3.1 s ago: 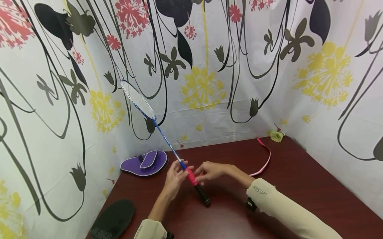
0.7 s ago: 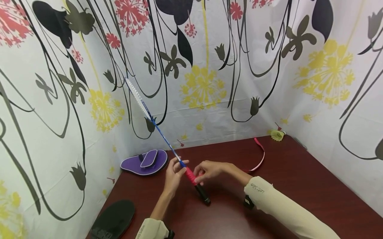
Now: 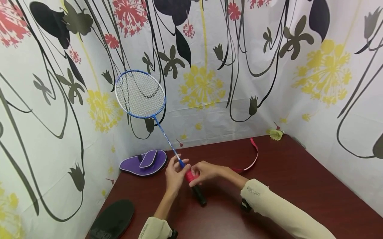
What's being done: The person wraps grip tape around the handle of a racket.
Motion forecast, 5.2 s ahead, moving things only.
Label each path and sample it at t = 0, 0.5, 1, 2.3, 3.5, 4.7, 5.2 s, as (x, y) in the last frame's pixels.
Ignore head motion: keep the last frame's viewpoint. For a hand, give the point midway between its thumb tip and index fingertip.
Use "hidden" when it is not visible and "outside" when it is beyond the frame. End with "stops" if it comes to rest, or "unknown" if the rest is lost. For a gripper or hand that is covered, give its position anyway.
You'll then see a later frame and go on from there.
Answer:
blue and white badminton racket: (165, 134) (163, 133) (161, 135) (158, 139) (165, 135) stops
right hand: (197, 182) (200, 179) (197, 179) (204, 179) (197, 183) stops

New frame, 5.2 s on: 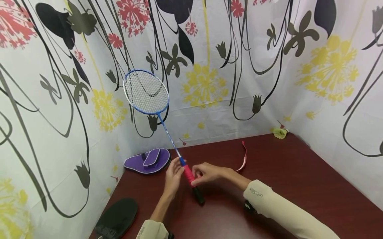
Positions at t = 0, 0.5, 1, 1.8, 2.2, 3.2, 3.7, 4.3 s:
blue and white badminton racket: (167, 132) (163, 134) (163, 134) (162, 133) (162, 133) (163, 136) (158, 140) (158, 141)
pink-red grip tape: (190, 177) (192, 176) (196, 175) (195, 170) (196, 169) (200, 175) stops
left hand: (186, 162) (189, 160) (190, 158) (189, 156) (192, 156) (191, 157) (188, 158) (193, 158)
right hand: (197, 181) (199, 179) (205, 175) (202, 174) (203, 174) (206, 174) stops

